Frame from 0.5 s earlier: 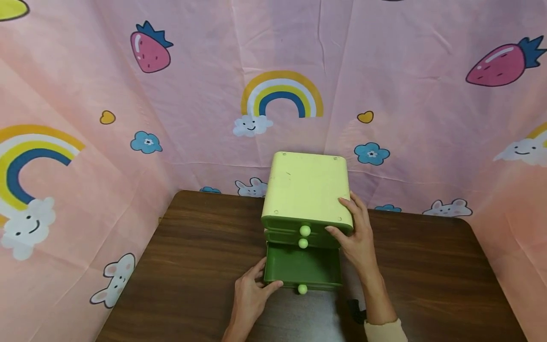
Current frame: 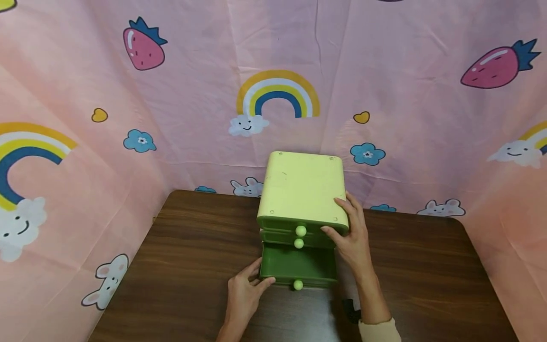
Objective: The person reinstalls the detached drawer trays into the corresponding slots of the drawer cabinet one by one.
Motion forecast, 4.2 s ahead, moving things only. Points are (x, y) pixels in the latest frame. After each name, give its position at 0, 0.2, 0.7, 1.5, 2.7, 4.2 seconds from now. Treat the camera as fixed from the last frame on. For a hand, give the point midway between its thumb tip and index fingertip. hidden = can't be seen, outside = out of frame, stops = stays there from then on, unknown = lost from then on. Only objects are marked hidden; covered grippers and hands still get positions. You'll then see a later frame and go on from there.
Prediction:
green drawer tray with round knob: (299, 267) (299, 266) (298, 262) (296, 259) (298, 253) (297, 250)
left hand: (260, 266) (257, 267) (259, 261) (261, 249) (257, 238) (257, 233)

